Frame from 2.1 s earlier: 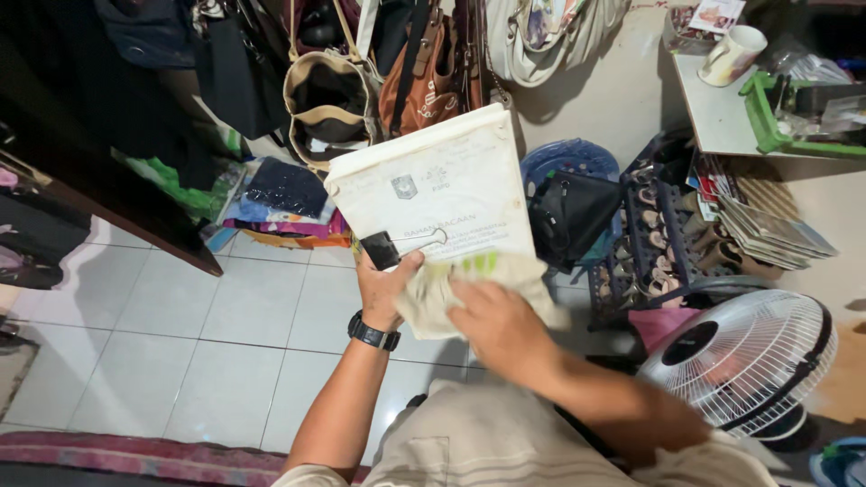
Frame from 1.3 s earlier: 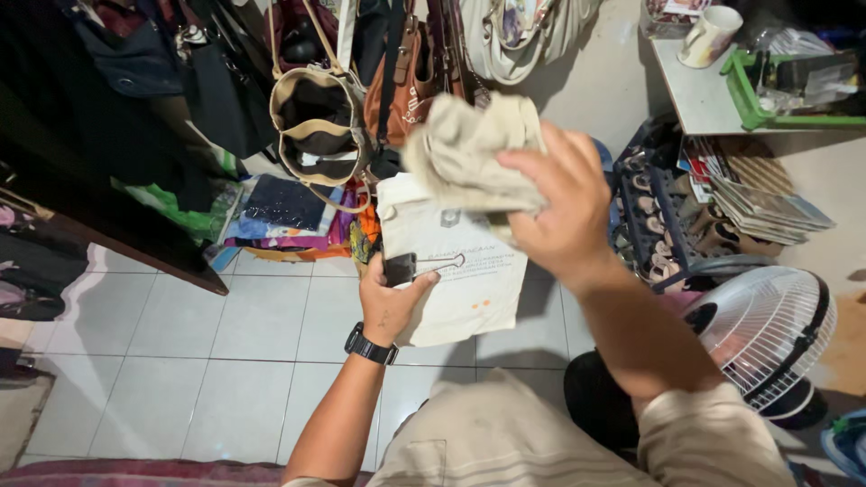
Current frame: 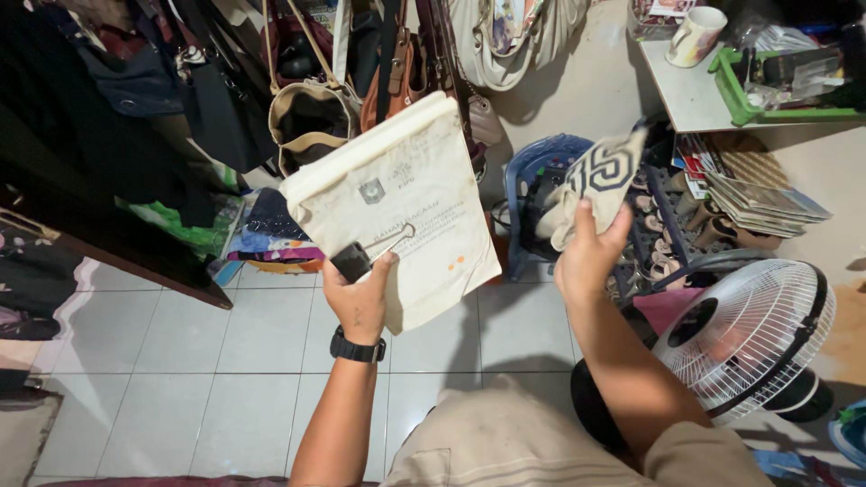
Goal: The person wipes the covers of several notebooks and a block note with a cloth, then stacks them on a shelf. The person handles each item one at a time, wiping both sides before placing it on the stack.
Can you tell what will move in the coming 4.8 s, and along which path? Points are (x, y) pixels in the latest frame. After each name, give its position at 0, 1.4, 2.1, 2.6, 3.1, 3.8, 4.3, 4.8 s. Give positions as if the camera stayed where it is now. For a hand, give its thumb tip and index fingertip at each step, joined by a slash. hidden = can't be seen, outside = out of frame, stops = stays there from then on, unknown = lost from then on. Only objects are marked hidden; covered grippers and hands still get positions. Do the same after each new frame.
white paper stack with black binder clip: (395, 216) (379, 284) (327, 287) (350, 283) (407, 225) (420, 244) (410, 242) (468, 257)
beige cloth with yellow-green print: (595, 183) (436, 314) (402, 380) (428, 342) (490, 328) (485, 215) (500, 265) (627, 280)
left hand: (390, 255)/(358, 242) (387, 277)/(421, 259) (379, 287)/(403, 270) (353, 282)/(365, 263) (371, 255)/(357, 226) (399, 264)/(382, 240) (393, 267)/(375, 247) (443, 270)/(431, 251)
right hand: (578, 207)/(596, 192) (441, 342)/(448, 302) (417, 393)/(404, 363) (430, 362)/(424, 310) (504, 258)/(477, 258) (469, 241)/(492, 195) (489, 302)/(468, 277) (709, 302)/(702, 253)

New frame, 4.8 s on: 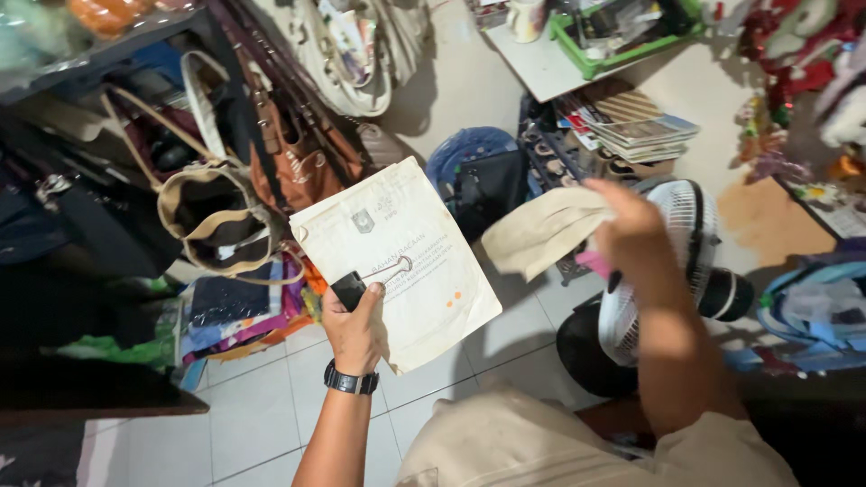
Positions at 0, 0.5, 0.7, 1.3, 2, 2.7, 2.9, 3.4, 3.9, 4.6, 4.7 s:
white paper stack with black binder clip: (396, 264) (461, 259) (468, 261) (460, 270) (408, 315) (394, 308) (425, 272) (517, 149) (553, 27) outside outside
beige cloth with yellow-green print: (544, 230) (673, 244) (694, 251) (678, 246) (698, 239) stops
left hand: (376, 285)/(360, 272) (431, 275)/(416, 263) (436, 277)/(421, 265) (429, 286)/(414, 270) (381, 330)/(376, 293) (367, 305)/(368, 275) (393, 280)/(398, 249) (444, 218)/(448, 189) (487, 148)/(437, 114) (564, 15)/outside outside
right hand: (611, 223)/(589, 182) (735, 261)/(745, 253) (781, 264)/(786, 248) (724, 248)/(757, 223) (480, 334)/(452, 305) (453, 329)/(435, 299) (483, 299)/(460, 271) (563, 196)/(531, 176) (592, 95)/(558, 78) outside outside

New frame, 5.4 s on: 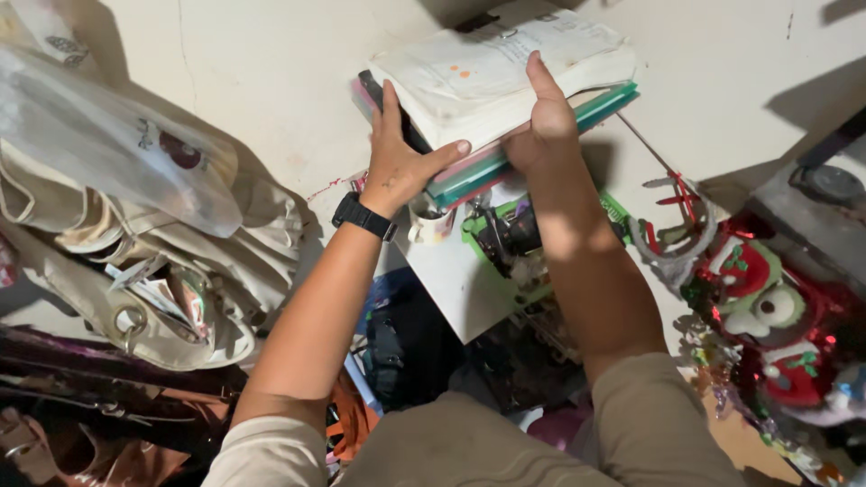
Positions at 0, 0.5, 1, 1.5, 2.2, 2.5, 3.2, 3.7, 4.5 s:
white paper stack with black binder clip: (501, 74) (514, 58) (501, 54) (498, 55) (469, 148) stops
brown striped block note: (551, 295) (551, 295) (551, 295) (551, 295) (551, 295) (551, 295) (551, 295) (551, 295) (531, 306)
left hand: (464, 152)/(381, 84) (482, 160)/(410, 77) (473, 146)/(424, 82) (470, 144)/(419, 81) (385, 322)/(368, 297) (383, 364)/(377, 346) (347, 406)/(344, 392) (377, 427)/(370, 412) outside/(371, 473)
right hand: (537, 55)/(504, 51) (581, 93)/(573, 94) (583, 66)/(597, 36) (567, 69)/(574, 45) (573, 119)/(570, 93) outside/(392, 464) (482, 337)/(476, 302) (510, 306)/(527, 296) (506, 321)/(501, 310)

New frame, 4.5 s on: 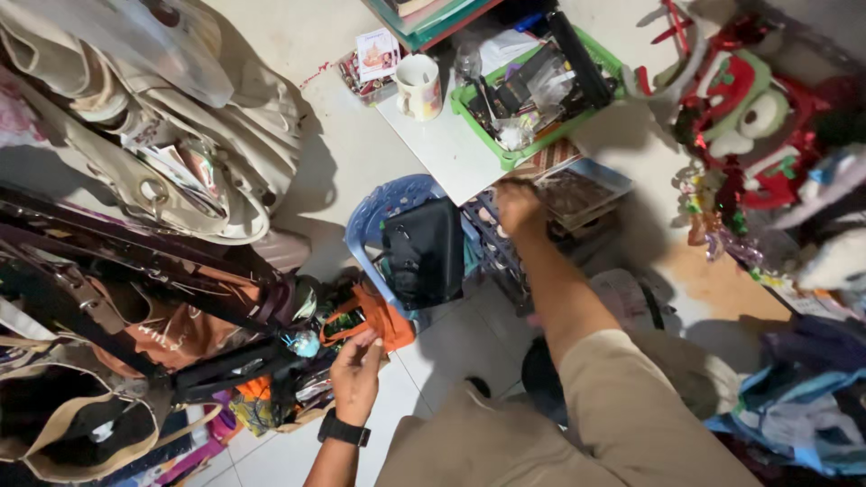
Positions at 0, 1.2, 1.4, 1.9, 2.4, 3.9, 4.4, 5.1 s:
beige cloth with yellow-green print: (687, 372) (637, 354) (631, 321) (693, 294) outside outside outside (388, 461)
brown striped block note: (525, 176) (327, 456) (356, 466) (415, 485) (449, 458) outside outside outside
left hand: (378, 342)/(375, 331) (328, 466)/(331, 432) (358, 474)/(361, 439) outside/(414, 455) outside outside outside outside
right hand: (503, 198)/(498, 187) (556, 390)/(588, 367) (631, 382)/(669, 339) (750, 377)/(758, 357) outside outside outside/(417, 478) outside/(389, 486)

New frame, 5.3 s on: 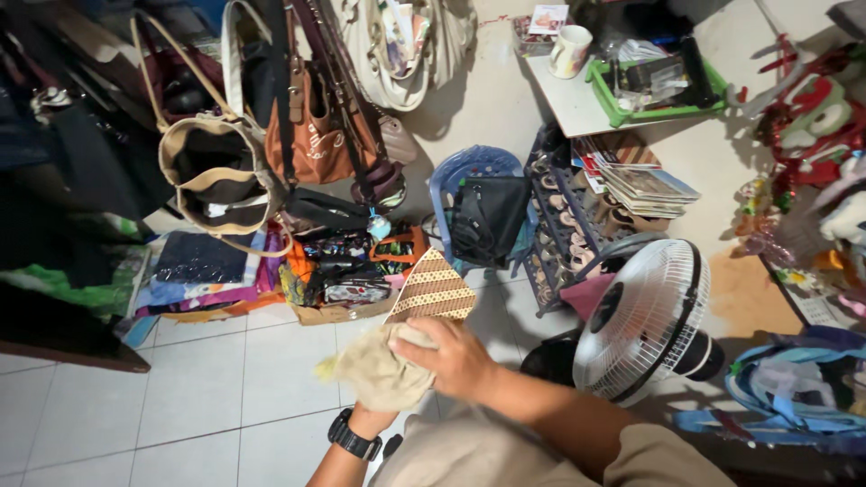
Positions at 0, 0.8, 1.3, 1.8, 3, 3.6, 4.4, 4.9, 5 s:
beige cloth with yellow-green print: (382, 365) (429, 273) (383, 301) (352, 356) (349, 304) (413, 340) (501, 370) (515, 357) (505, 361)
brown striped block note: (428, 304) (344, 306) (328, 285) (347, 320) (330, 330) (352, 333) (461, 362) (479, 371) (471, 371)
left hand: (420, 368)/(408, 333) (325, 340)/(329, 313) (273, 310)/(331, 294) (309, 330)/(356, 318) (297, 327)/(342, 315) (318, 323)/(360, 313) (468, 398)/(477, 325) (461, 393)/(492, 329) (462, 387)/(489, 331)
right hand: (421, 361)/(398, 340) (426, 243)/(417, 249) (365, 331)/(363, 295) (357, 381)/(353, 343) (345, 331)/(343, 304) (421, 308)/(401, 301) (470, 390)/(476, 353) (483, 372)/(497, 338) (469, 377)/(470, 355)

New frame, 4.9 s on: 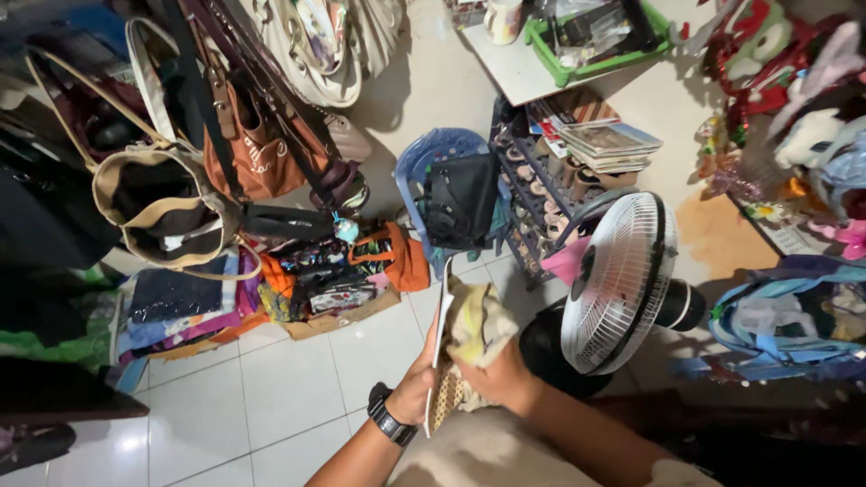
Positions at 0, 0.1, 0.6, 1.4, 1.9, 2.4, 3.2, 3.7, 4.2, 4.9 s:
beige cloth with yellow-green print: (478, 327) (470, 333) (442, 325) (456, 278) (430, 278) (407, 297) (387, 226) (453, 212) (460, 253) (433, 247)
brown striped block note: (442, 349) (436, 351) (424, 334) (419, 321) (404, 308) (411, 297) (391, 222) (381, 235) (426, 244) (403, 209)
left hand: (424, 375)/(452, 305) (425, 368)/(451, 307) (398, 329)/(445, 308) (379, 315)/(421, 287) (375, 303)/(414, 275) (373, 306)/(422, 272) (361, 228)/(384, 217) (365, 257)/(365, 225) (418, 266)/(381, 236) (415, 248)/(421, 227)
right hand: (450, 349)/(457, 313) (438, 356)/(434, 334) (425, 353)/(420, 324) (435, 310)/(428, 294) (409, 326)/(401, 286) (398, 349)/(386, 301) (382, 270)/(368, 231) (438, 216)/(434, 224) (437, 264)/(437, 245) (418, 283)/(412, 253)

